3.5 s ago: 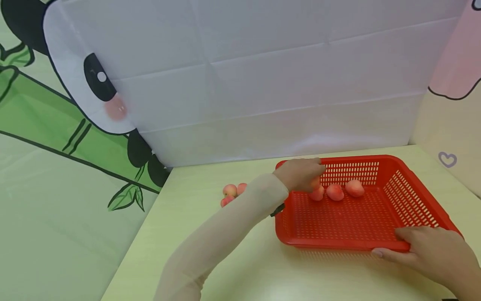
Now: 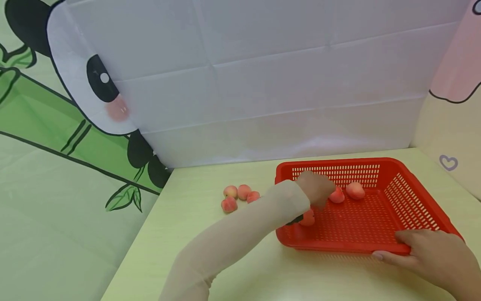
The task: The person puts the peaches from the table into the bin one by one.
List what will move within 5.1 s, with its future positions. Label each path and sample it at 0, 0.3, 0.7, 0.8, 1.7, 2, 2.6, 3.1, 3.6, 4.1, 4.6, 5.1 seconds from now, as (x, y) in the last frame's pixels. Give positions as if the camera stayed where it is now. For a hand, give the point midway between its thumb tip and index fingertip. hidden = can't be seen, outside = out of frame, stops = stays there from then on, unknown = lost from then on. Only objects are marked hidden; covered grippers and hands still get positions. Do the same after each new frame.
small yellowish-pink peach: (231, 192) (231, 192) (231, 192) (231, 192) (231, 192) (231, 192) (225, 192) (222, 183) stops

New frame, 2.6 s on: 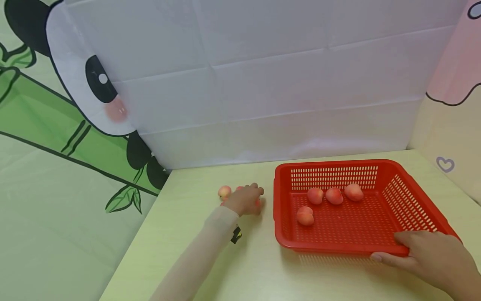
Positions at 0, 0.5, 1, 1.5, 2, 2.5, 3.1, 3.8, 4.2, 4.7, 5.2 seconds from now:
small pink peach: (256, 202) (259, 202) (260, 204) (260, 203) (258, 196) (257, 190) (260, 177) (289, 165) (301, 154) (318, 154) (332, 164)
left hand: (252, 203) (252, 207) (255, 209) (257, 206) (253, 200) (250, 194) (254, 177) (282, 164) (297, 153) (309, 159) (323, 164)

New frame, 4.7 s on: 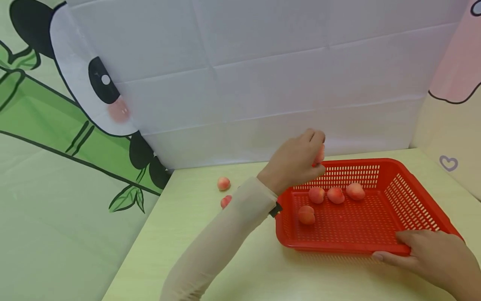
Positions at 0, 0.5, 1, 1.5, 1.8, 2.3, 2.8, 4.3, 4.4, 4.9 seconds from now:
small pink peach: (319, 154) (333, 164) (334, 168) (338, 180) (340, 193) (338, 205) hidden (332, 216) stops
left hand: (310, 158) (325, 164) (323, 167) (328, 185) (333, 193) (331, 207) unknown

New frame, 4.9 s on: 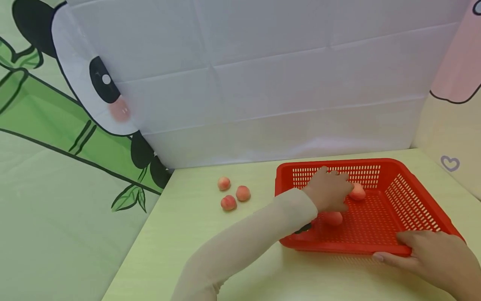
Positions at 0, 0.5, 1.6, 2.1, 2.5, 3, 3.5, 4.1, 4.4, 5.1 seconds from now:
small pink peach: (243, 193) (243, 193) (243, 193) (248, 197) (252, 200) (256, 203) (255, 190) (253, 168) (271, 157) (320, 149)
left hand: (339, 202) (313, 155) (251, 182) (245, 193) (250, 199) (253, 200) (247, 195) (247, 169) (264, 161) (309, 149)

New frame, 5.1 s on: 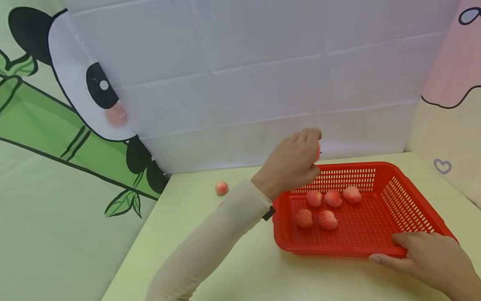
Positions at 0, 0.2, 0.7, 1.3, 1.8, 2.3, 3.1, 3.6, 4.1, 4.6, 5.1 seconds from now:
small pink peach: (317, 152) (326, 155) hidden hidden hidden hidden (353, 207) (353, 215) (351, 217) stops
left hand: (306, 153) (314, 155) (331, 159) (341, 178) (341, 187) (345, 193) (352, 205) (347, 217) (347, 218) (348, 217) (343, 175)

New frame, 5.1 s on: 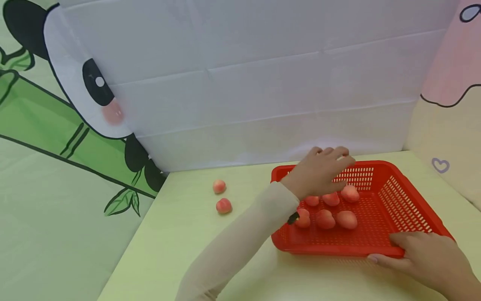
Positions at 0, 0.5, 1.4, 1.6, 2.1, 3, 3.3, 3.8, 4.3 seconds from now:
small pink peach: (224, 206) (224, 206) (224, 206) (224, 206) (225, 205) (227, 180) (233, 173) (239, 168) (252, 169)
left hand: (341, 175) (266, 149) (229, 184) (227, 193) (222, 206) (225, 179) (232, 171) (240, 167) (251, 170)

